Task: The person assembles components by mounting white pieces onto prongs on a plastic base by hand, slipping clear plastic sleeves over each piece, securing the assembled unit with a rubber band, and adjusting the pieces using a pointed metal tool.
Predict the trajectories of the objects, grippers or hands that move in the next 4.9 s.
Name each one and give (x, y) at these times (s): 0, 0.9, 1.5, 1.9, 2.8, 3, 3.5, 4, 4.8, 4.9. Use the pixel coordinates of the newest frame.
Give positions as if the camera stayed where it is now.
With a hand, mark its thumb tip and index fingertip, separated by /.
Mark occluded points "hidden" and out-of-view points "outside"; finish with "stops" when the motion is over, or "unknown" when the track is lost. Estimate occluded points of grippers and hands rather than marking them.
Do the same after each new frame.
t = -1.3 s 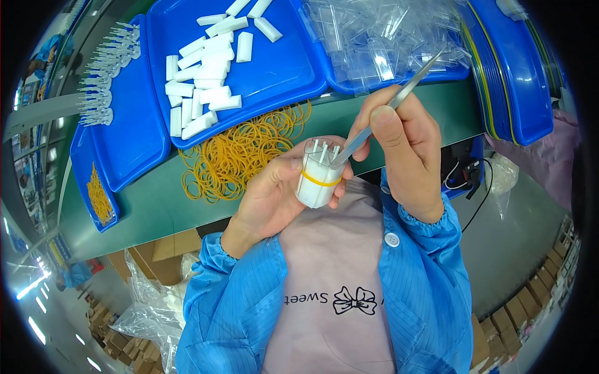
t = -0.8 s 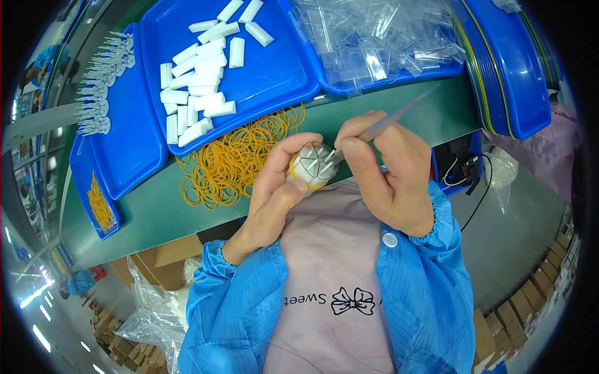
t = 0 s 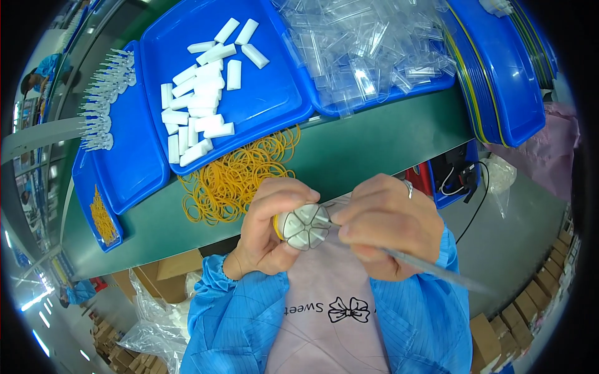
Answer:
rubber-banded white plastic assembly: (302, 226) (309, 203) (316, 205) (312, 206) (310, 208) (311, 209) (316, 206) (306, 196) (310, 192) (310, 190)
metal tweezers: (412, 261) (412, 151) (386, 135) (384, 136) (379, 139) (369, 139) (409, 146) (392, 133) (377, 140) (377, 140)
left hand: (301, 246)/(298, 199) (265, 164)/(335, 168) (283, 166)/(343, 176) (284, 165)/(338, 175) (284, 164)/(338, 179) (287, 168)/(338, 176) (286, 165)/(340, 172) (264, 164)/(332, 164) (283, 173)/(319, 156) (283, 178)/(315, 155)
right hand: (330, 233)/(343, 224) (391, 157)/(375, 154) (382, 141)/(359, 149) (384, 136)/(361, 144) (382, 134)/(360, 147) (367, 141)/(350, 153) (402, 147)/(379, 145) (401, 140)/(395, 124) (324, 212)/(307, 162) (322, 218)/(309, 160)

